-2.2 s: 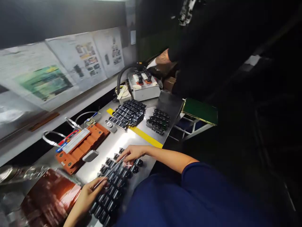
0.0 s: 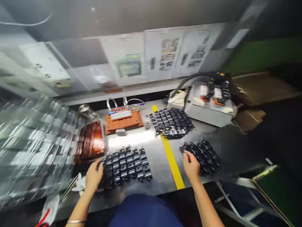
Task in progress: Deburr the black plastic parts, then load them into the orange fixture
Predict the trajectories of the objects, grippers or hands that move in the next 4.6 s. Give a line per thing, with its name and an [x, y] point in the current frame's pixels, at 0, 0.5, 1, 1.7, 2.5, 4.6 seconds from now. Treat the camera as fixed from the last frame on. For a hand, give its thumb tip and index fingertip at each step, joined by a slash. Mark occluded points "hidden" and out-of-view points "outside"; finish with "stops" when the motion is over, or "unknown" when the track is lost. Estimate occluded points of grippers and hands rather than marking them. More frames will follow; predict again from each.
amber film strip: hidden hidden hidden [95, 140] [129, 127] [122, 116]
glossy amber film backing sheet: [92, 140] [81, 141] [76, 137] [77, 136] [90, 137] [92, 137]
left hand: [103, 163]/[104, 161] [77, 163]/[80, 163] [81, 150]/[86, 149] [93, 150]/[96, 148] [80, 147]/[78, 146] [113, 117]/[110, 118]
right hand: [186, 156]/[183, 153] [89, 156]/[87, 152] [88, 151]/[88, 147] [94, 148]/[94, 150] [126, 127]/[127, 130] [131, 115]/[131, 116]

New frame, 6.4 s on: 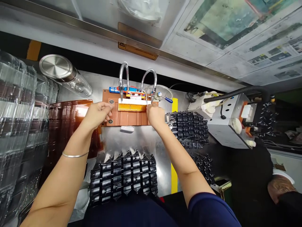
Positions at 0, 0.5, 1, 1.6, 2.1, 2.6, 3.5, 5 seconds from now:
black ribbed plastic part: [153, 175] [153, 175] [153, 175] [135, 120] stops
right hand: [150, 108]/[149, 110] [156, 119]/[156, 120] [151, 184]/[151, 175] [138, 128]/[133, 122] [143, 133]/[136, 128] [153, 108]/[153, 107] [152, 109]/[152, 113] [149, 126]/[152, 114]

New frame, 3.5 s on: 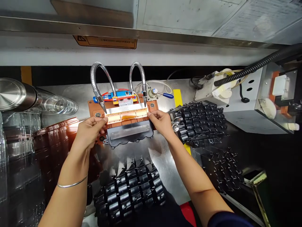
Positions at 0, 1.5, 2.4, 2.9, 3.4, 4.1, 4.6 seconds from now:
black ribbed plastic part: [130, 133] [130, 134] outside outside hidden hidden hidden
glossy amber film backing sheet: [61, 148] [61, 148] [61, 148] [61, 148] [61, 148] [61, 148] [63, 162]
left hand: [108, 118]/[104, 122] [121, 143]/[106, 135] unknown
right hand: [148, 113]/[149, 117] [147, 136]/[149, 120] outside/[138, 226] outside outside [73, 208]/[60, 190] [75, 200]/[72, 192]

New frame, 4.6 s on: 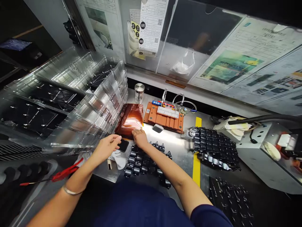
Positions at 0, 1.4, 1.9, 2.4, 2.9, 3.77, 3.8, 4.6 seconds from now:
amber film strip: hidden [131, 123] [138, 128] [176, 138] [187, 142] [171, 119] [171, 118] [169, 113]
left hand: [119, 136]/[118, 137] [129, 129]/[131, 131] [138, 133]/[134, 132] [125, 126]/[122, 125] [199, 116]/[198, 114] [165, 116]/[159, 118] [164, 116]/[159, 117] [163, 111]/[158, 110]
right hand: [133, 135]/[131, 133] [132, 133]/[130, 136] [141, 135]/[139, 137] [189, 140]/[187, 142] [196, 144]/[192, 145] [183, 120]/[181, 123] [183, 119]/[181, 122] [179, 116]/[180, 118]

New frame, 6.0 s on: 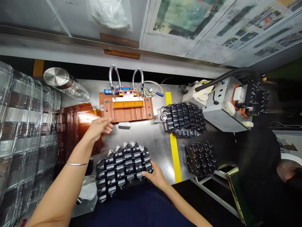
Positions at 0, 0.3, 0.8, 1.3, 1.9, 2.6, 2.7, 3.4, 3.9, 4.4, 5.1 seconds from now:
black ribbed plastic part: [147, 162] [144, 133] [129, 105] [130, 106] [128, 106] [131, 148] [129, 153] hidden hidden hidden hidden
amber film strip: hidden hidden hidden hidden hidden hidden hidden hidden hidden [66, 161] [62, 171]
glossy amber film backing sheet: [78, 129] [78, 129] [78, 129] [78, 129] [78, 129] [78, 129] [78, 129] [78, 129] [77, 136] [67, 145] [64, 147]
blue-handled valve lever: [159, 94] [159, 94] [159, 94] [158, 96] [158, 88] stops
right hand: [144, 171]/[146, 160] [149, 141]/[148, 133] [147, 106]/[147, 101] [158, 99]/[159, 99] [161, 90]/[159, 88] [147, 150]/[141, 144] [137, 167]/[132, 161] [85, 173]/[79, 161] [86, 167]/[84, 163] [68, 183]/[69, 178] [68, 190]/[69, 188]

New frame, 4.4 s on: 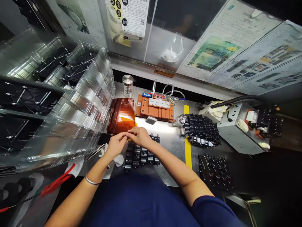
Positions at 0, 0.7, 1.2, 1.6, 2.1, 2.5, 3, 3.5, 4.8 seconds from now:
black ribbed plastic part: [156, 151] [156, 151] [156, 151] [156, 151] [156, 151] [156, 151] [156, 151] [156, 151] [166, 129]
amber film strip: [127, 122] [125, 126] [142, 124] [176, 126] [190, 121] [182, 112] [165, 102] [164, 100] [162, 102]
left hand: [129, 136]/[130, 134] [128, 138]/[130, 136] [119, 131]/[118, 130] [117, 120]/[115, 119] [187, 102]/[187, 100] [183, 110]/[182, 110] [155, 105]/[151, 107] [154, 102]/[150, 102] [151, 109]/[150, 109]
right hand: [126, 134]/[125, 133] [127, 137]/[126, 138] [148, 125]/[149, 127] [183, 130]/[181, 131] [187, 128]/[184, 128] [183, 119]/[180, 119] [172, 108]/[171, 110] unknown

